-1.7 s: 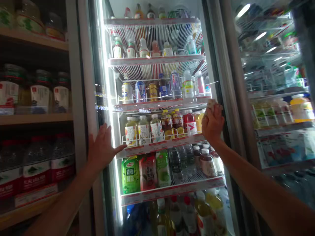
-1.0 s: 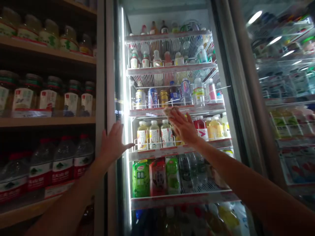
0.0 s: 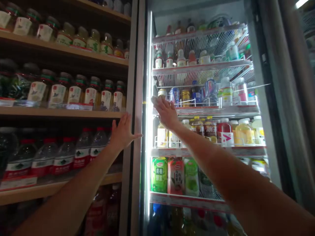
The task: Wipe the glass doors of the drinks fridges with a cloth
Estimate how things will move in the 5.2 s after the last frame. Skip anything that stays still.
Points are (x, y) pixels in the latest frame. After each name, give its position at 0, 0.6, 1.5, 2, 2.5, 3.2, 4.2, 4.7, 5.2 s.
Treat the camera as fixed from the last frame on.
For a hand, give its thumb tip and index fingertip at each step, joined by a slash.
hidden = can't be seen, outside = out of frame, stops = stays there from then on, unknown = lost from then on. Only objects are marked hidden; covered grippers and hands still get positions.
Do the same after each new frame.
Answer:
small beige cloth: (156, 101) (157, 140) (224, 124) (271, 143) (229, 173) (197, 159) (176, 195) (158, 181) (134, 170)
right hand: (159, 115)/(152, 108) (171, 137)/(157, 136) (226, 142)/(216, 132) (270, 164)/(264, 150) (240, 186)/(229, 174) (203, 181)/(195, 171) (183, 209)/(173, 201) (166, 203)/(159, 195) (201, 183)/(193, 173)

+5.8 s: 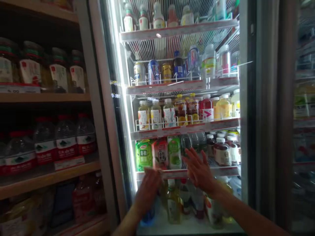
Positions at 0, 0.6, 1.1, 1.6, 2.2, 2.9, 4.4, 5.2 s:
small beige cloth: (153, 172) (170, 176) (182, 146) (190, 150) (167, 137) (163, 133) (255, 128) (209, 148)
left hand: (153, 185)/(161, 178) (170, 187)/(178, 183) (187, 163)/(191, 153) (192, 163)/(197, 153) (173, 153)/(175, 142) (169, 146)/(171, 134) (170, 154)/(160, 139) (174, 165)/(166, 151)
right hand: (189, 168)/(182, 158) (204, 177)/(194, 166) (211, 171)/(208, 159) (213, 172)/(211, 159) (208, 169)/(201, 156) (199, 166)/(191, 154) (239, 137)/(243, 125) (207, 161)/(202, 151)

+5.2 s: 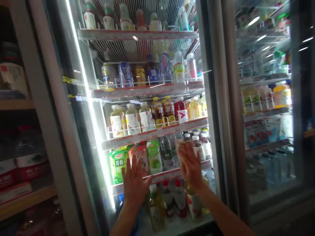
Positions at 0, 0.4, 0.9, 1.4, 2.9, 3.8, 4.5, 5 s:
small beige cloth: (183, 147) (175, 155) (188, 154) (198, 154) (195, 151) (194, 143) (214, 132) (206, 126)
left hand: (151, 170)/(140, 157) (151, 172)/(140, 159) (153, 174)/(143, 161) (151, 177)/(144, 165) (150, 184)/(146, 170) (152, 172)/(143, 159) (152, 168)/(144, 154) (150, 168)/(144, 156)
right hand: (182, 161)/(177, 151) (179, 169)/(172, 160) (188, 169)/(184, 158) (194, 168)/(192, 157) (189, 169)/(188, 158) (192, 155)/(191, 144) (203, 145)/(204, 134) (201, 141)/(201, 129)

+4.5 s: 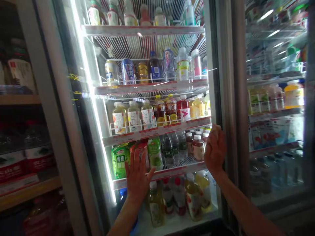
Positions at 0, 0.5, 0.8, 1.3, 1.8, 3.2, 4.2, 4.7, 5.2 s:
small beige cloth: (216, 132) (208, 125) (201, 129) (178, 131) (150, 147) (106, 132) (159, 119) (131, 90) (156, 81)
left hand: (152, 166)/(144, 153) (150, 167)/(144, 154) (147, 166)/(142, 153) (134, 168)/(127, 154) (163, 155)/(158, 144) (116, 142)/(112, 129) (153, 127)/(160, 119) (133, 100)/(135, 89) (163, 92)/(165, 81)
right hand: (204, 145)/(205, 134) (202, 141)/(202, 128) (194, 143)/(193, 132) (174, 149)/(171, 136) (174, 161)/(169, 152) (171, 134)/(169, 121) (172, 134)/(169, 121) (178, 119)/(176, 104) (199, 112)/(201, 97)

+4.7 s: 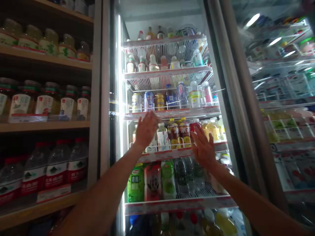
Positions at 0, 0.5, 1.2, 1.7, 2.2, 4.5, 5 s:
small beige cloth: (153, 117) (173, 110) (235, 152) (194, 119) (189, 143) (138, 152) (152, 165)
left hand: (154, 125)/(156, 116) (179, 119)/(181, 109) (232, 158)/(241, 155) (197, 135)/(203, 128) (182, 146)/(190, 141) (141, 160)/(140, 149) (148, 172)/(150, 160)
right hand: (193, 143)/(191, 130) (214, 138)/(215, 124) (253, 136)/(258, 120) (219, 140)/(218, 128) (198, 141)/(197, 128) (191, 148)/(191, 135) (191, 148)/(190, 136)

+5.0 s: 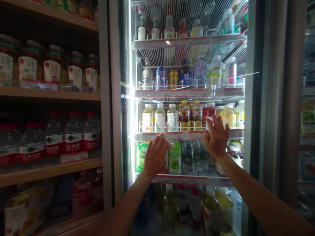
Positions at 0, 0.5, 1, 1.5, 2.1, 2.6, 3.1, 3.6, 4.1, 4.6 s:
small beige cloth: (163, 142) (156, 147) (140, 148) (126, 158) (157, 169) (191, 187) (196, 136) (218, 128) (242, 139) (237, 132)
left hand: (159, 148)/(162, 138) (157, 156)/(160, 146) (147, 157)/(146, 146) (135, 167)/(135, 156) (153, 179)/(159, 170) (186, 191)/(194, 188) (194, 147)/(202, 140) (216, 144)/(224, 135) (238, 142)/(248, 130) (187, 145)/(187, 130)
right hand: (205, 130)/(207, 117) (206, 130)/(208, 116) (179, 154)/(176, 141) (185, 160)/(181, 149) (195, 165)/(191, 154) (208, 169)/(206, 157) (224, 163)/(224, 150) (248, 164)/(251, 149) (258, 167)/(262, 151) (228, 144)/(233, 131)

